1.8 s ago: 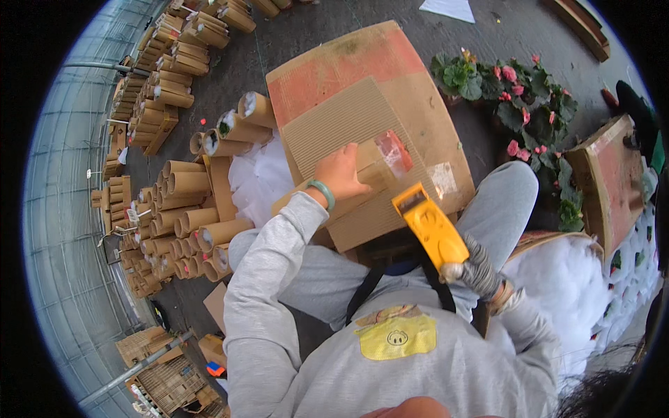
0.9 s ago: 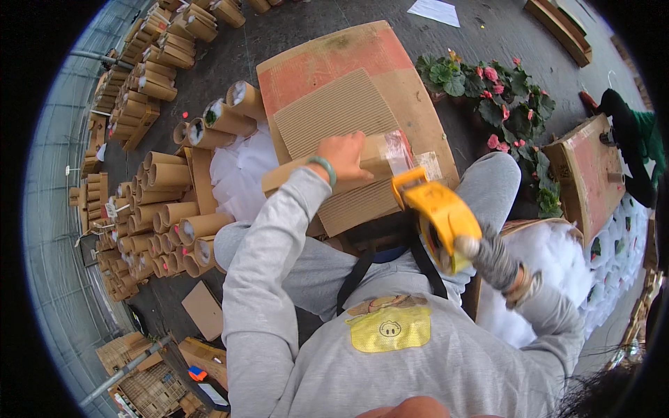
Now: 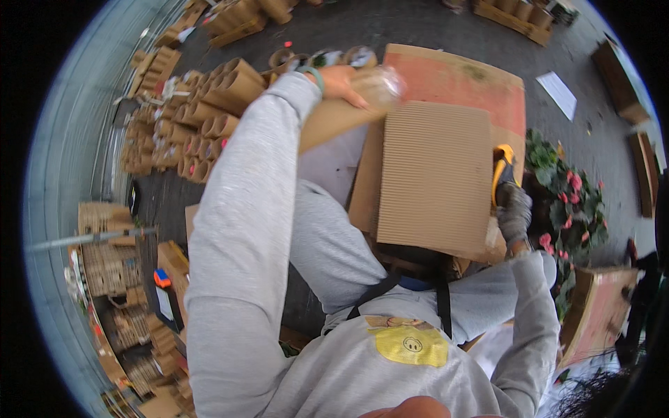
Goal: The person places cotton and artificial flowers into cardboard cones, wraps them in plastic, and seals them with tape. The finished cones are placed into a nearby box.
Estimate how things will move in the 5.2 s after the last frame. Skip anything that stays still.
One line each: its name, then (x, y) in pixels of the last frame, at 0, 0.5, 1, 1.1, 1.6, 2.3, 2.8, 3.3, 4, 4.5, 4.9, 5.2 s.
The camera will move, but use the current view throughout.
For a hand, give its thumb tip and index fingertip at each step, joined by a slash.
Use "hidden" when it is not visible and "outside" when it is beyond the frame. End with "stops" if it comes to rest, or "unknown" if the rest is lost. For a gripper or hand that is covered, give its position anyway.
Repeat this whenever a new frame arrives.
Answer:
rolled cardboard tube with flower: (343, 109) (280, 152) (278, 171) (277, 168) (266, 159) stops
white cotton wad: hidden hidden hidden hidden hidden hidden hidden (532, 340) (509, 208) (426, 189) stops
left hand: (358, 111)/(353, 88) (325, 143)/(322, 142) (310, 162)/(307, 159) (309, 157)/(306, 153) (294, 137)/(284, 121) (439, 170)/(448, 148) (437, 170)/(446, 147) (442, 174)/(449, 152) (435, 172)/(431, 138) (437, 195)/(442, 167) (450, 170)/(448, 147) (452, 182)/(446, 145)
right hand: (500, 204)/(506, 185) (438, 194)/(442, 181) (444, 200)/(449, 188) (445, 201)/(448, 188) (492, 216)/(502, 202) (550, 388)/(560, 396) (535, 364)/(537, 358) (520, 334)/(531, 338) (496, 254)/(509, 223) (453, 198)/(462, 184) (433, 208)/(438, 186) (550, 313)/(558, 309)

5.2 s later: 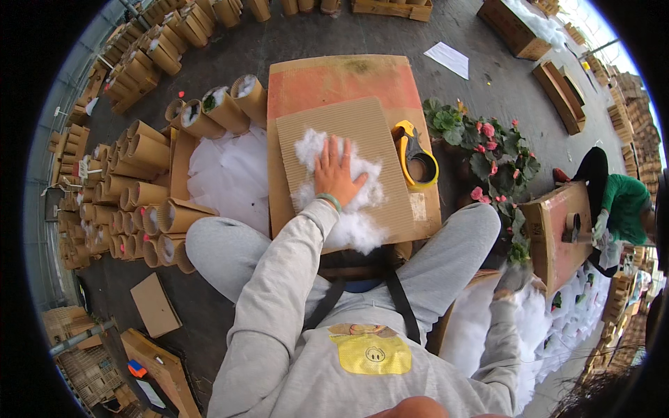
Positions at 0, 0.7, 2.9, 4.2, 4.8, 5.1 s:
white cotton wad: (340, 192) (337, 192) (342, 214) stops
white cotton wad: hidden (502, 196) (327, 134) (322, 130) (338, 133) (338, 133)
potted pink flower: hidden hidden (463, 193) (451, 213) (473, 128) (359, 165)
left hand: (363, 176)/(345, 143) (356, 183)/(333, 137) (348, 165)/(348, 128) (332, 155)/(332, 132) (390, 224)/(403, 217) (417, 286)/(444, 263)
right hand: (512, 255)/(519, 248) (504, 196)/(506, 183) (372, 214)/(358, 190) (443, 211)/(454, 213) (484, 163)/(486, 131) (387, 186)/(392, 149)

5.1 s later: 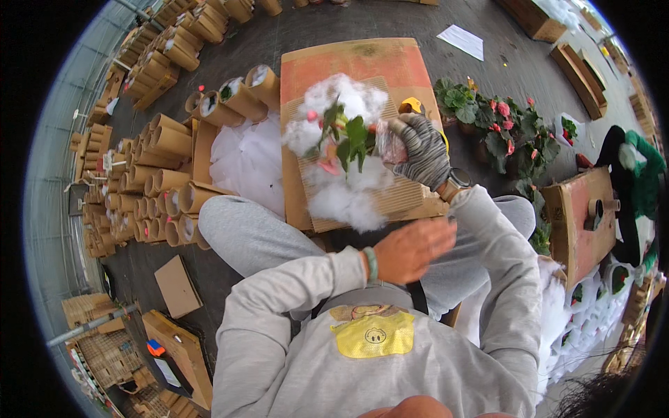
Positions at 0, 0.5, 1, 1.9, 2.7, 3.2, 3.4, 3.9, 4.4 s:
yellow tape dispenser: (420, 115) (420, 115) (420, 115) (420, 115) (418, 129) (386, 147) (410, 194) (432, 122) (420, 123)
corrugated cardboard sheet: (361, 157) (361, 157) (359, 152) (335, 149) (327, 141) (323, 143) (327, 142) (326, 140) (319, 144)
white cotton wad: (345, 190) (345, 190) (345, 190) (345, 190) (345, 190) (345, 190) (345, 190) (292, 153) (287, 168)
white cotton wad: (337, 107) (337, 107) (337, 107) (337, 107) (337, 107) (337, 107) (337, 107) (319, 103) (314, 111)
potted pink flower: (366, 141) (381, 146) (377, 142) (360, 146) (359, 139) (346, 141) (357, 139) (358, 141) (351, 156)
left hand: (423, 261)/(450, 237) (404, 165)/(415, 128) (399, 157)/(405, 118) (387, 155)/(369, 125) (371, 154)/(375, 121) (371, 152)/(349, 105) (368, 147)/(363, 114) (366, 153)/(360, 123) (328, 179)/(328, 142)
right hand: (394, 161)/(396, 123) (414, 198)/(426, 174) (420, 183)/(422, 176) (393, 191)/(387, 173) (414, 156)/(419, 140) (389, 157)/(386, 145) (405, 199)/(402, 184) (423, 161)/(429, 142) (385, 174)/(371, 139)

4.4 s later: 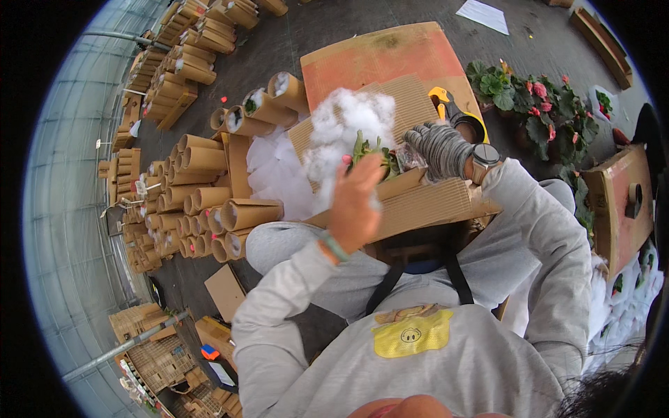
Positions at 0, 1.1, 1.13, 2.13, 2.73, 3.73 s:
corrugated cardboard sheet: (358, 152) (358, 158) (358, 158) (378, 185) (379, 196) (376, 165)
white cotton wad: (329, 188) (369, 197) (367, 199) hidden hidden hidden
white cotton wad: (348, 120) (348, 120) (348, 120) (377, 152) (376, 150) hidden
potted pink flower: (392, 160) (392, 155) (393, 155) (420, 183) hidden hidden
left hand: (373, 193)/(368, 158) (359, 189)/(371, 163) (357, 197)/(369, 165) (378, 190)/(369, 187) (398, 182)/(397, 178) (366, 152)/(363, 144)
right hand: (430, 178)/(411, 142) (428, 170)/(413, 137) (428, 170)/(413, 137) (431, 216)/(424, 189) (429, 208)/(425, 190) (423, 138)/(429, 141)

